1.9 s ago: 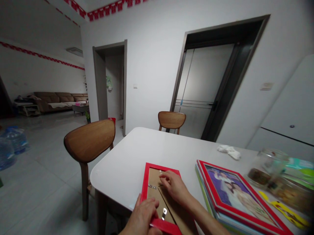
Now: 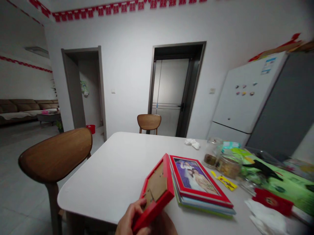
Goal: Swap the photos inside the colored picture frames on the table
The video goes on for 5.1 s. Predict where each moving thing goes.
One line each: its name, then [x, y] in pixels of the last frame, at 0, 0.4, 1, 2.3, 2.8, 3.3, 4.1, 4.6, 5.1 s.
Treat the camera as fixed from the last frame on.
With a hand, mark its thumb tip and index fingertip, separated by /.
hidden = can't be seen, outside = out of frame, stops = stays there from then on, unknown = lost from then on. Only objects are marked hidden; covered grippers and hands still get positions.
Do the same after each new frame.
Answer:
red picture frame (red-dress couple photo): [156, 191] [147, 187] [190, 167] [167, 160] [150, 150] [152, 151] [150, 151] [149, 151] [146, 147]
light blue picture frame: [204, 205] [204, 205] hidden [162, 177] [148, 166] [150, 166] [152, 168] [147, 167] hidden
green picture frame: [202, 210] [202, 210] hidden [162, 181] [148, 168] [149, 169] [152, 171] [147, 170] [145, 168]
photo of couple in red dress and suit: hidden [148, 185] [190, 165] [167, 159] [150, 149] [152, 150] [150, 150] [149, 151] [146, 147]
left hand: [144, 226]/[143, 217] [139, 200]/[137, 188] [176, 176]/[171, 167] [153, 161]/[154, 161] [139, 152]/[139, 153] unknown

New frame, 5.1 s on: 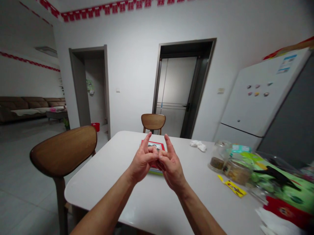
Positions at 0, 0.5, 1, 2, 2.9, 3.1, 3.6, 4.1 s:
red picture frame (red-dress couple photo): [156, 148] [156, 148] [152, 152] [147, 205] [151, 205] [150, 203] [146, 201] [148, 201]
left hand: [160, 156]/[152, 134] [140, 143]/[146, 163] [141, 161]/[144, 172] outside/[171, 233] [133, 203]/[134, 185] stops
right hand: [157, 155]/[165, 136] [163, 145]/[160, 163] [152, 164]/[150, 158] [168, 203]/[159, 191] [167, 200]/[162, 191] [166, 196]/[161, 192] [149, 181]/[148, 181] [141, 189]/[140, 183]

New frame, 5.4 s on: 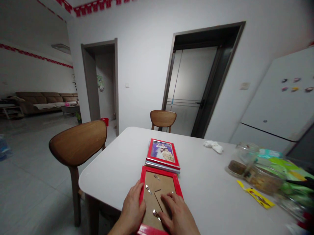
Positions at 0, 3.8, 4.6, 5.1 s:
red picture frame (red-dress couple photo): [160, 199] [164, 201] [176, 205] [178, 206]
brown backing board with stand: [159, 198] [118, 187] stops
photo of couple in red dress and suit: hidden [165, 202] [175, 202] [152, 189]
left hand: [142, 200]/[143, 183] [154, 226]/[158, 212] outside/[173, 201] [145, 201]/[146, 178]

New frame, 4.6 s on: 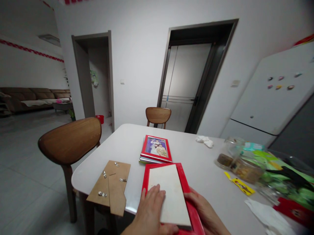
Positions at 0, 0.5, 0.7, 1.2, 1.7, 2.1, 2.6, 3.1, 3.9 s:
red picture frame (red-dress couple photo): [167, 198] [170, 198] [169, 199] [169, 203] [168, 202] [168, 202] [167, 199] [167, 198] [160, 192]
photo of couple in red dress and suit: [167, 195] [144, 183] [142, 190] [146, 194] [143, 183] [149, 181] [175, 199] [169, 198] [160, 193]
left hand: [172, 232]/[165, 194] [137, 195]/[139, 174] [128, 199]/[129, 183] [132, 225]/[141, 197] [132, 202]/[142, 187] [139, 187]/[143, 181] outside/[151, 203] [152, 223]/[156, 216] [99, 207]/[108, 187]
right hand: [181, 192]/[172, 184] [186, 194]/[183, 189] [188, 194]/[187, 188] [186, 195]/[187, 188] [174, 194]/[173, 185] [161, 187]/[155, 185] [185, 190]/[182, 182] [178, 189]/[177, 184] [169, 187]/[170, 182]

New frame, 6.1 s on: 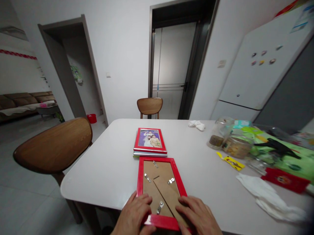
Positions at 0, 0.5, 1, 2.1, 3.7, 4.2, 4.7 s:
red picture frame (red-dress couple photo): [161, 189] [161, 190] [161, 192] [158, 190] [166, 180] [200, 184] [200, 176]
brown backing board with stand: [161, 188] [160, 188] [160, 190] [157, 187] [163, 179] hidden hidden
photo of couple in red dress and suit: hidden hidden hidden hidden hidden [200, 183] [200, 174]
left hand: [155, 231]/[152, 217] [158, 232]/[154, 219] [157, 234]/[155, 215] [160, 234]/[155, 204] [169, 223]/[164, 210] [181, 204]/[172, 177] [187, 205]/[187, 179]

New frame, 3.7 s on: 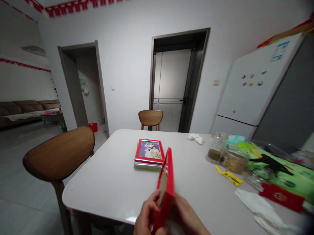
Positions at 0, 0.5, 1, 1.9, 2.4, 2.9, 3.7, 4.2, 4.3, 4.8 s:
red picture frame (red-dress couple photo): [166, 188] [197, 195] [199, 188] stops
red picture frame (purple wedding photo): [150, 150] [150, 150] [150, 150] [148, 166] [146, 204] [146, 205] [145, 203] stops
photo of couple in red dress and suit: hidden [197, 193] [199, 187] stops
left hand: [168, 228]/[163, 216] [179, 211]/[171, 185] [186, 217]/[186, 190] [142, 176]/[143, 173] outside/[163, 222] outside [129, 204]/[131, 187] stops
right hand: [173, 189]/[165, 189] [209, 186]/[209, 180] [210, 180]/[209, 177] [148, 183]/[144, 178] [164, 187]/[156, 182] [167, 202]/[165, 189] [153, 190]/[151, 187] [137, 186]/[135, 188] [141, 183]/[139, 181] [147, 201]/[138, 195]

